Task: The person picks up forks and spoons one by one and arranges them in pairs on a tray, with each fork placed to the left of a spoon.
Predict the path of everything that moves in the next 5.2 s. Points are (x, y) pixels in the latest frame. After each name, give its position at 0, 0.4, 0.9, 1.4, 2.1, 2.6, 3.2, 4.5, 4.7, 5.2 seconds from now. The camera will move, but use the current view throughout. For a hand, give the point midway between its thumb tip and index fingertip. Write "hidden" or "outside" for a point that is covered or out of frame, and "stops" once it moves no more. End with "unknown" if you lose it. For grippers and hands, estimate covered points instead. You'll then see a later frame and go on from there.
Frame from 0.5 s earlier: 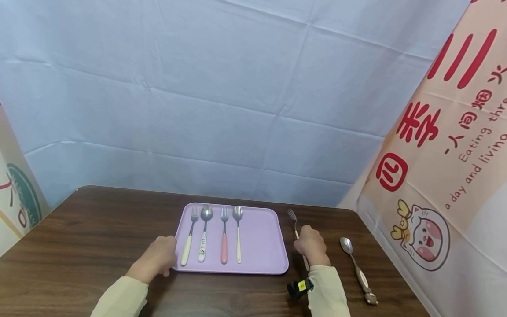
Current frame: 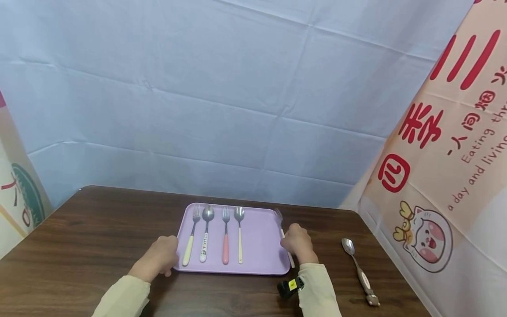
fork with thin white handle: (284, 238) (274, 238) (262, 238) (258, 240) stops
right hand: (293, 242) (282, 242) (270, 242) (265, 245) (265, 245) (265, 245) (265, 246) (261, 250) (261, 249) (273, 247)

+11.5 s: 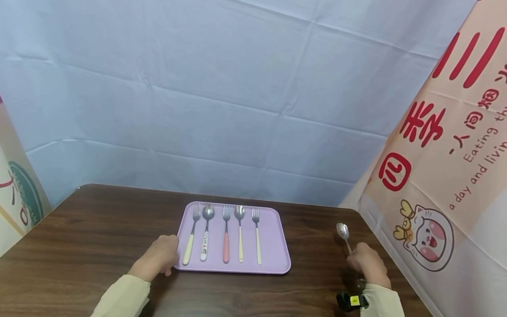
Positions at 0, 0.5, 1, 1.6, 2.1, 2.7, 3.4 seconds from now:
metal spoon with ornamental handle: hidden (337, 253) (321, 247) (300, 242) (288, 239) (278, 239) (273, 238)

